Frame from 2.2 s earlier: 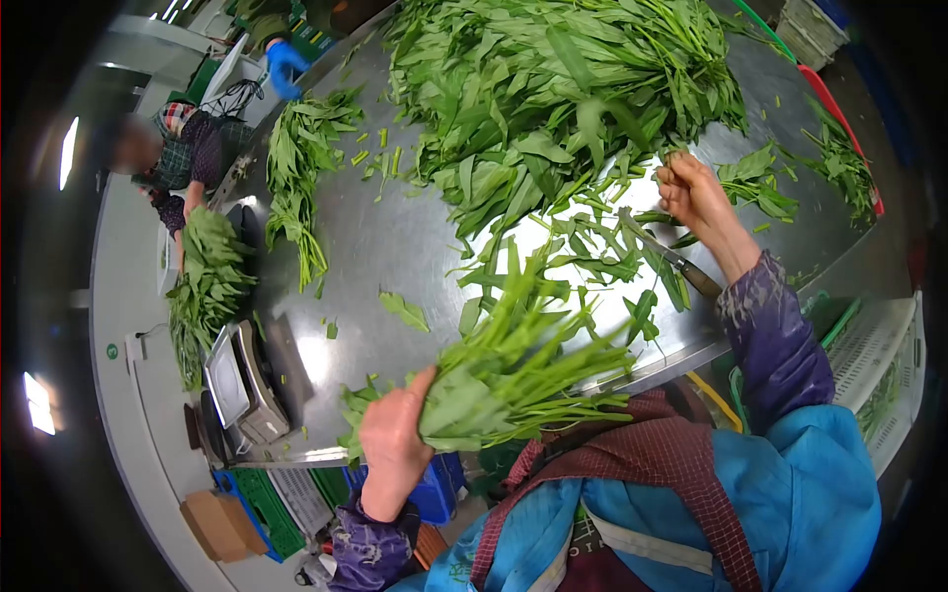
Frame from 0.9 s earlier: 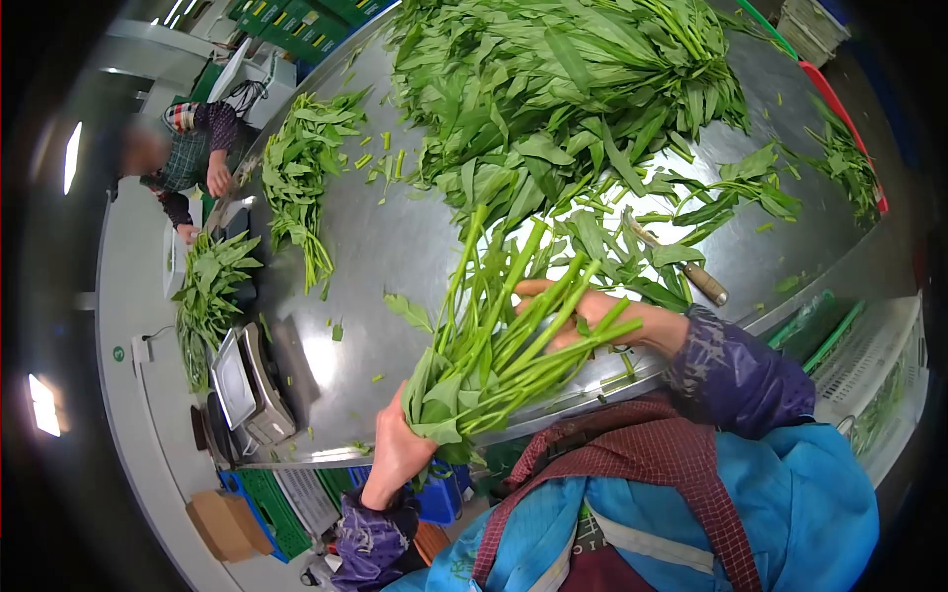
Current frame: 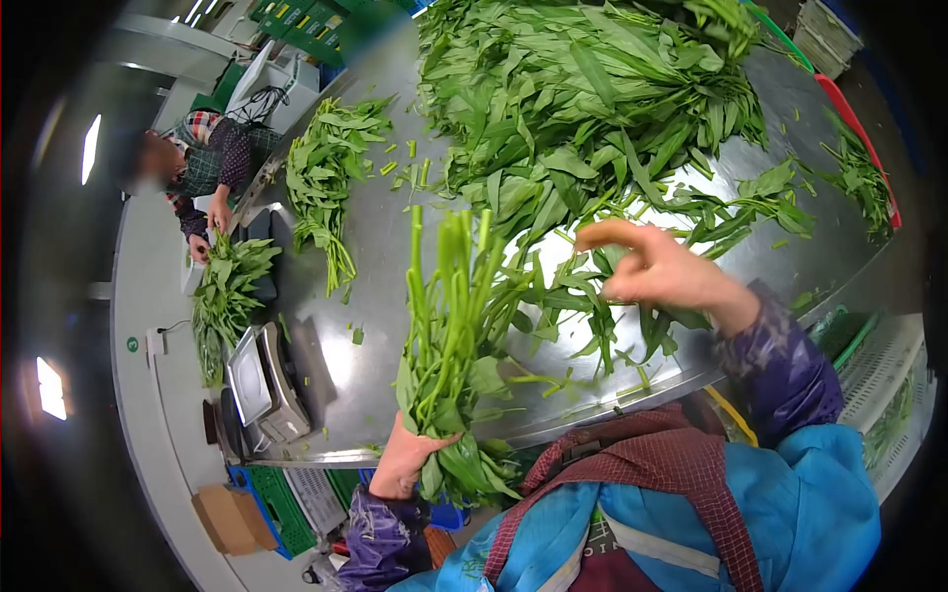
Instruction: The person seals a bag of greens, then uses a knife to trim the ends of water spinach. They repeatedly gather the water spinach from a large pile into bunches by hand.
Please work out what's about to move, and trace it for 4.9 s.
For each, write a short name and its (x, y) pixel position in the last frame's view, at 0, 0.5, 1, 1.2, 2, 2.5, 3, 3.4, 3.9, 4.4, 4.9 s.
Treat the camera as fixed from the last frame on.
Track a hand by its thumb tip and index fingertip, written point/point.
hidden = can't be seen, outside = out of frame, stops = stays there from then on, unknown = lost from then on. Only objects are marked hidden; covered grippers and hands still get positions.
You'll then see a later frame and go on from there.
bunch of water spinach: (449, 355) (475, 333) (508, 318) (513, 345) (399, 374) (453, 381) (515, 366) (524, 366) (530, 361) (515, 420) (485, 355)
left hand: (460, 433)/(449, 399) (469, 422)/(456, 385) (456, 403)/(441, 353) (442, 408)/(439, 359) (360, 410)/(343, 382) (413, 414)/(405, 382) (460, 404)/(449, 361) (470, 404)/(465, 360) (464, 408)/(455, 363) (437, 429)/(447, 386) (440, 352)/(451, 304)
right hand: (604, 290)/(584, 244) (636, 225)/(618, 224) (654, 260)/(642, 260) (573, 368)/(559, 352) (593, 269)/(579, 230) (519, 322)/(509, 264) (566, 350)/(584, 323) (588, 361)/(601, 334) (674, 261)/(670, 252) (537, 300)/(525, 260) (572, 441)/(555, 429)

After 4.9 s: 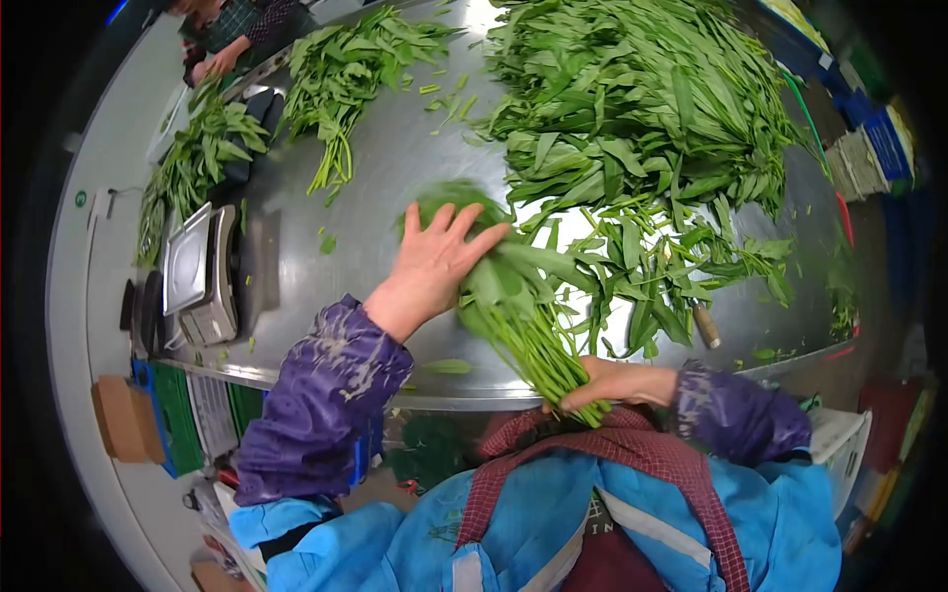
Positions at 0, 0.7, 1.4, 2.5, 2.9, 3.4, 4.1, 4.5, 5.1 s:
bunch of water spinach: (504, 296) (463, 261) (500, 285) (494, 284) (486, 276) (569, 258) (579, 279) (482, 214) (477, 221)
left hand: (451, 280)/(490, 231) (493, 354)/(508, 333) (515, 363)/(532, 346) (541, 369)/(553, 356) (530, 353)/(540, 352) (554, 377)/(522, 322) (563, 388)/(571, 371) (441, 323)/(442, 306) (424, 304)/(429, 296)
right hand: (567, 411)/(544, 396) (544, 353)/(534, 351) (532, 381)/(523, 366) (554, 349)/(558, 351) (577, 384)/(567, 376) (541, 358)/(536, 339) (561, 359)/(550, 354) (526, 399)/(513, 351) (521, 365)/(515, 348)

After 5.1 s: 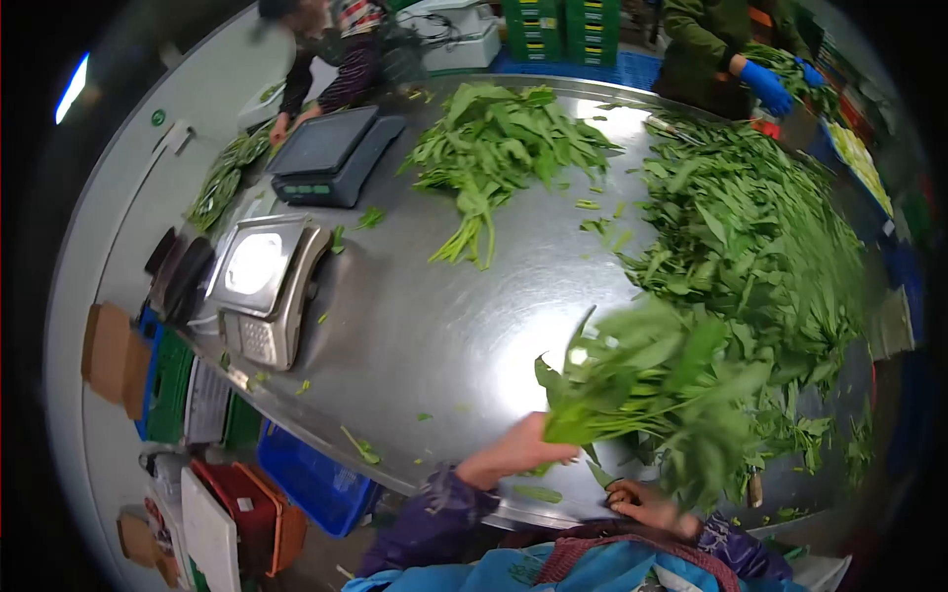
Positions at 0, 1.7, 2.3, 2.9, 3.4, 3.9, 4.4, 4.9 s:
bunch of water spinach: (644, 385) (440, 315) stops
bunch of water spinach: hidden hidden hidden (858, 341) (764, 374) (662, 425) (675, 418) (645, 403)

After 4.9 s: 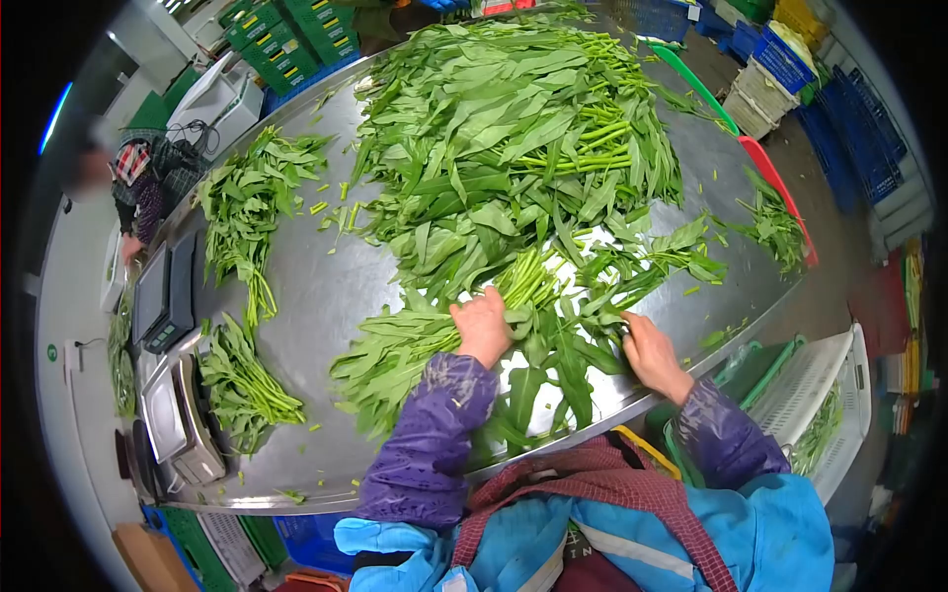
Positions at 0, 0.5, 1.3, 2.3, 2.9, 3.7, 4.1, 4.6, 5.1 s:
bunch of water spinach: (437, 337) (439, 338) (478, 356) (512, 330) (469, 366) (457, 372) (450, 386) (458, 381) (482, 403)
wooden-handled knife: (622, 320) (548, 305) (658, 318) stops
left hand: (503, 330)/(488, 298) (506, 333)/(490, 299) (498, 298)/(463, 268) (540, 390)/(511, 346) (401, 410)/(411, 358) (405, 413)/(422, 351) (401, 432)/(418, 371) (403, 437)/(421, 369) (411, 444)/(442, 401)
right hand: (620, 339)/(627, 314) (553, 327)/(559, 318) (523, 411)/(528, 349) (549, 313)/(506, 323) (613, 331)/(613, 306) (699, 550)/(671, 535) (656, 437)/(617, 400) (520, 378)/(527, 388) (570, 330)/(572, 329)

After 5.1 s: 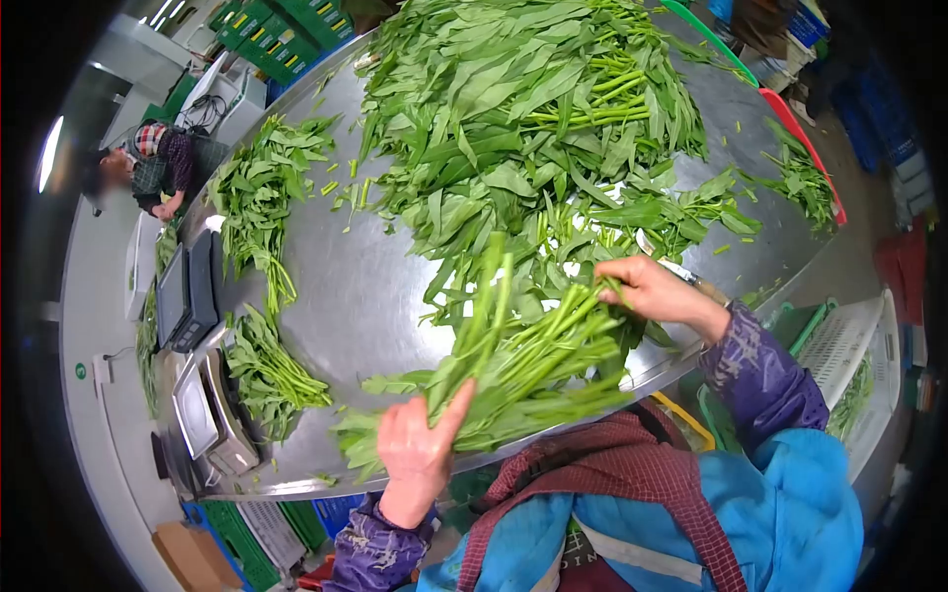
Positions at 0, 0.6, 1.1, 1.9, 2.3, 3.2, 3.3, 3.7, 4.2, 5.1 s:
bunch of water spinach: (504, 377) (529, 399) (493, 409) (503, 424) (492, 417) (467, 394) (461, 397) (453, 396) (445, 400) (456, 414)
left hand: (431, 424)/(460, 378) (471, 440)/(518, 399) (434, 451)/(464, 411) (440, 464)/(475, 430) (424, 459)/(449, 423) (443, 446)/(411, 389) (437, 457)/(409, 398) (444, 453)/(412, 396) (448, 463)/(430, 408) (471, 477)/(459, 421)
right hand: (595, 295)/(597, 293) (660, 265)/(654, 262) (728, 189)/(725, 199) (649, 263)/(636, 229) (624, 180)/(639, 211) (512, 407)/(487, 383) (520, 342)/(511, 333) (518, 391)/(504, 363) (631, 197)/(607, 192) (481, 384)/(471, 348)

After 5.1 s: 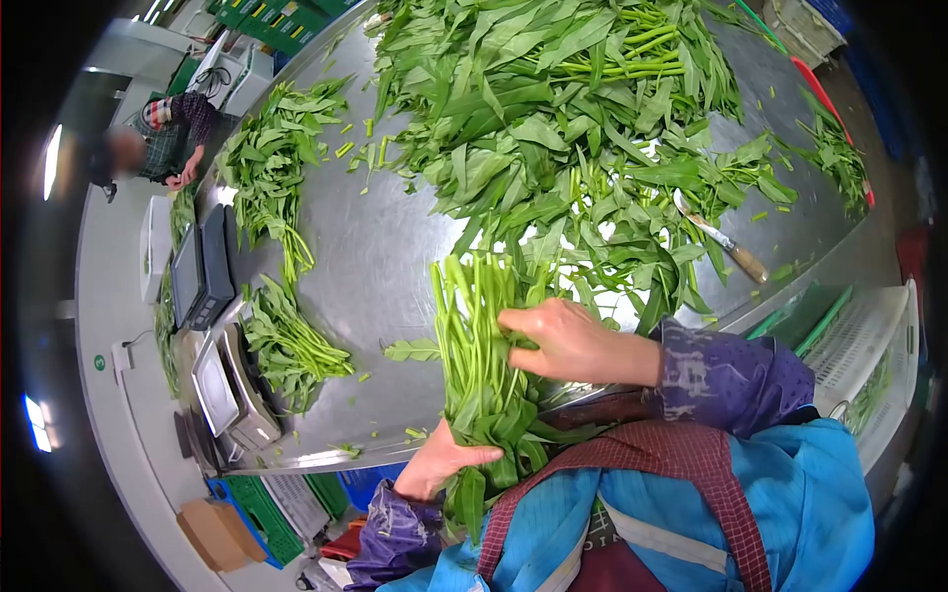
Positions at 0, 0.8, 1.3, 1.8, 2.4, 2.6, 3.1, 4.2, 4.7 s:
bunch of water spinach: (486, 385) (485, 377) (442, 388) (434, 395) (474, 391) (468, 402) (469, 395) (477, 344) (471, 347)
left hand: (501, 453)/(488, 391) (497, 446)/(479, 392) (441, 461)/(454, 428) (444, 477)/(450, 441) (468, 481)/(474, 442) (461, 486)/(464, 433) (463, 482)/(469, 419) (367, 284)/(342, 229) (535, 419)/(555, 406)
right hand: (515, 353)/(503, 314) (556, 272)/(571, 279) (609, 263)/(600, 249) (565, 252)/(554, 252) (534, 380)/(544, 378) (614, 230)/(611, 227) (525, 368)/(547, 359) (552, 392)/(537, 388) (545, 419)/(537, 380)

